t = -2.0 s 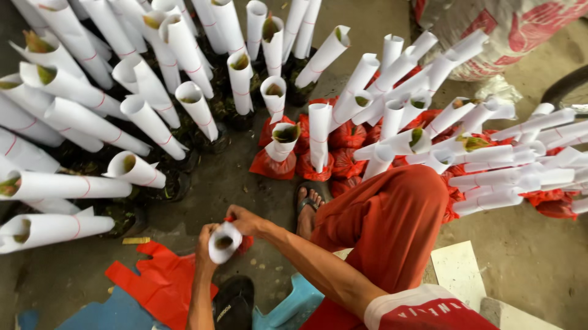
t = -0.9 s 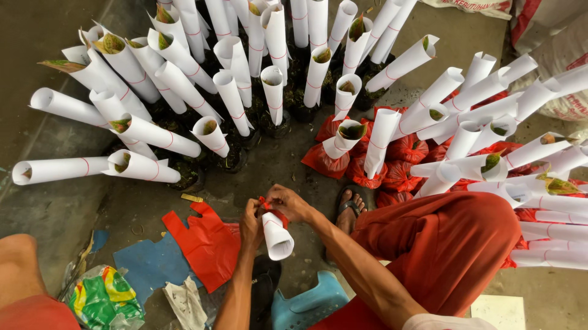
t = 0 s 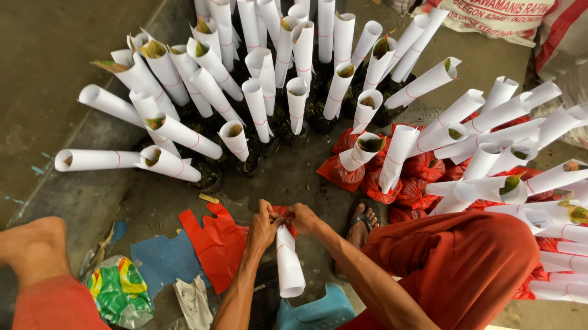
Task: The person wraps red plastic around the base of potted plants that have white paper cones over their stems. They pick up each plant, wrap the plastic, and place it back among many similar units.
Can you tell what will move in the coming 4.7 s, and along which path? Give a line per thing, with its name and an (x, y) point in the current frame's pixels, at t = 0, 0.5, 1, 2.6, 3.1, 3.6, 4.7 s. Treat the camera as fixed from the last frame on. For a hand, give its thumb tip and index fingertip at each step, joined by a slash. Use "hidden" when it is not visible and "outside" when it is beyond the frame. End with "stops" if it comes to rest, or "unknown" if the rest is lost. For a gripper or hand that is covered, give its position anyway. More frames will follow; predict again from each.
paper-wrapped plant with red-bagged base: (288, 252) (291, 253) (288, 249) (359, 81) (513, 284) (505, 275) (501, 282)
red plastic bag: (216, 242) (216, 242) (216, 242) (221, 236) (224, 218) (235, 212) (261, 190)
left hand: (281, 216)/(270, 208) (286, 223)/(284, 217) (281, 221)/(277, 219) (227, 247)/(205, 240) (234, 229)/(230, 230) (236, 221)/(232, 223) (242, 195)/(244, 195)
right hand: (287, 218)/(285, 218) (291, 219)/(289, 223) (288, 218)/(287, 221) (338, 126)/(340, 83) (434, 279)/(441, 264) (457, 254)/(483, 282) outside

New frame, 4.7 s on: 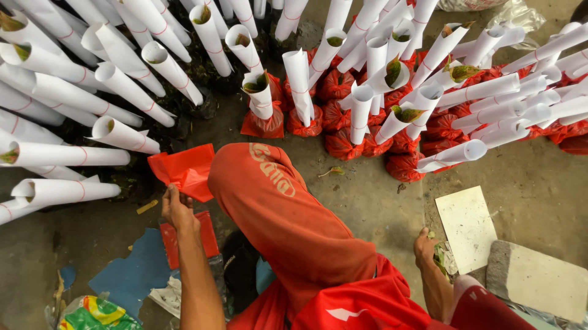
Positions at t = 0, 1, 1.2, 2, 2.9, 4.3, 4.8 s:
red plastic bag: (187, 171) (133, 180) (145, 189) (163, 198) (166, 220) (165, 225) (175, 208)
left hand: (169, 183)/(172, 183) (132, 180)/(144, 177) (157, 176)/(154, 170) (170, 218)/(179, 209) (171, 195)/(182, 204) (170, 196)/(157, 200) (168, 213)/(168, 204)
right hand: (423, 223)/(435, 236) (178, 160)/(179, 163) (171, 167)/(185, 165) (188, 147)/(178, 160) (179, 204)/(184, 205) (197, 199)/(196, 191) (211, 164)/(207, 169)

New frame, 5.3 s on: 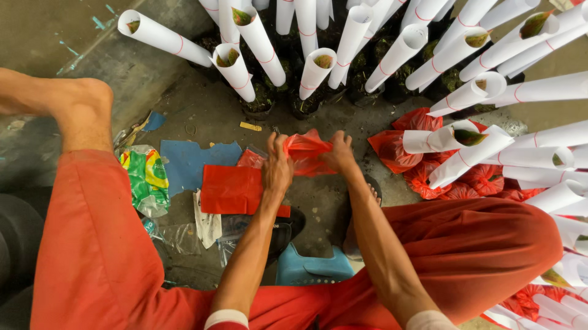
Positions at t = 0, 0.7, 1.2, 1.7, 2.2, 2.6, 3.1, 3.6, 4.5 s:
potted plant in white paper cone: (315, 77) (370, 110) (350, 119) (319, 140) (316, 149) (310, 121) (316, 124) (321, 189) (321, 220)
red plastic bag: (309, 153) (308, 157) (312, 160) (311, 159) (312, 153) (309, 146) (310, 144) (309, 153) (311, 168)
left hand: (288, 156)/(283, 138) (299, 168)/(294, 147) (317, 172)/(301, 138) (299, 162)/(287, 162) (281, 142)/(279, 148) (274, 131)/(284, 124) (303, 127)/(299, 115) (317, 163)/(318, 149) (321, 184)/(317, 173)
right hand: (320, 154)/(333, 140) (349, 128)/(344, 125) (333, 157)/(330, 162) (332, 148)/(342, 144) (350, 132)/(351, 147) (351, 129)/(344, 125) (323, 123)/(321, 113) (323, 160)/(317, 154) (323, 177)/(326, 175)

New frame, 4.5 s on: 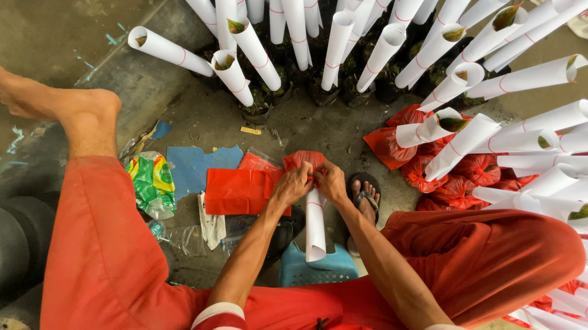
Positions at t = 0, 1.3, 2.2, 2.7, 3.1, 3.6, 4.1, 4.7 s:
potted plant in white paper cone: (314, 213) (315, 156) (324, 184) (316, 188) (324, 192) (314, 191) (302, 190) (311, 176)
red plastic bag: (304, 165) (305, 155) (315, 150) (318, 154) (316, 150) (318, 152) (323, 154) (323, 155)
left hand: (314, 180)/(309, 169) (299, 155)/(296, 153) (317, 158)/(315, 145) (319, 160)/(310, 131) (321, 157)/(310, 142) (322, 157)/(310, 143) (320, 159)/(316, 148) (321, 153)/(318, 150)
right hand: (316, 174)/(320, 172) (326, 158)/(328, 155) (326, 153)/(324, 152) (325, 158)/(322, 155) (324, 154)/(325, 153) (326, 158)/(324, 157) (325, 156)/(323, 161) (331, 154)/(331, 149)

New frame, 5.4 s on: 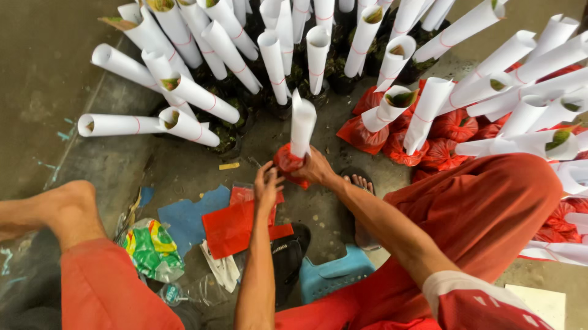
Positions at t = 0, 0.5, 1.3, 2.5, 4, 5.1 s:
potted plant in white paper cone: (300, 133) (393, 40) (503, 256) (501, 246) stops
red plastic bag: (290, 163) (367, 74) (440, 242) (482, 240) hidden hidden
red plastic bag: (232, 229) (253, 217) (258, 185) (265, 163) (248, 175) (244, 177)
left hand: (274, 172)/(271, 165) (254, 213)/(239, 212) (273, 191)/(271, 189) (253, 150)/(258, 149) (235, 181)/(228, 181) (229, 177)/(232, 173)
right hand: (290, 173)/(294, 148) (379, 99)/(379, 62) (437, 258)/(453, 249) (273, 157)/(270, 156) (284, 164)/(292, 157) (290, 152)/(291, 161)

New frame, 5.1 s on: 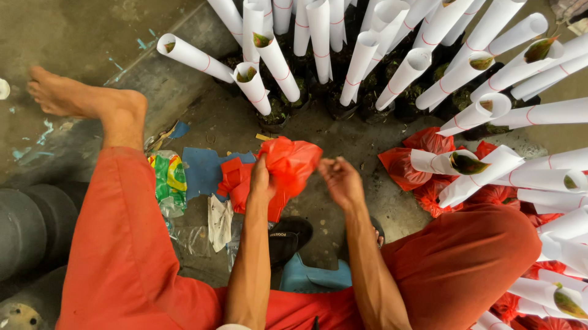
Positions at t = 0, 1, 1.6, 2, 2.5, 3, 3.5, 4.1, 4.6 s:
potted plant in white paper cone: (356, 72) (356, 72) (356, 72) (358, 66) (377, 106) (330, 123) (344, 135) (339, 135) (340, 145)
red plastic bag: (290, 163) (308, 163) (317, 160) (321, 166) (323, 163) (317, 168) (319, 174) (323, 164) (322, 169)
left hand: (267, 155)/(271, 152) (291, 157)/(286, 150) (296, 156)/(294, 143) (304, 169)/(309, 159) (308, 169)/(305, 146) (317, 181)/(305, 143) (320, 182)/(310, 146) (322, 181)/(308, 146) (309, 162)/(301, 162)
right hand: (339, 156)/(337, 165) (327, 175)/(329, 170) (343, 160)/(345, 152) (352, 104)/(348, 112) (364, 133)/(364, 138) (340, 160)/(336, 163) (337, 171)/(333, 171) (325, 170)/(325, 175) (342, 152)/(344, 150)

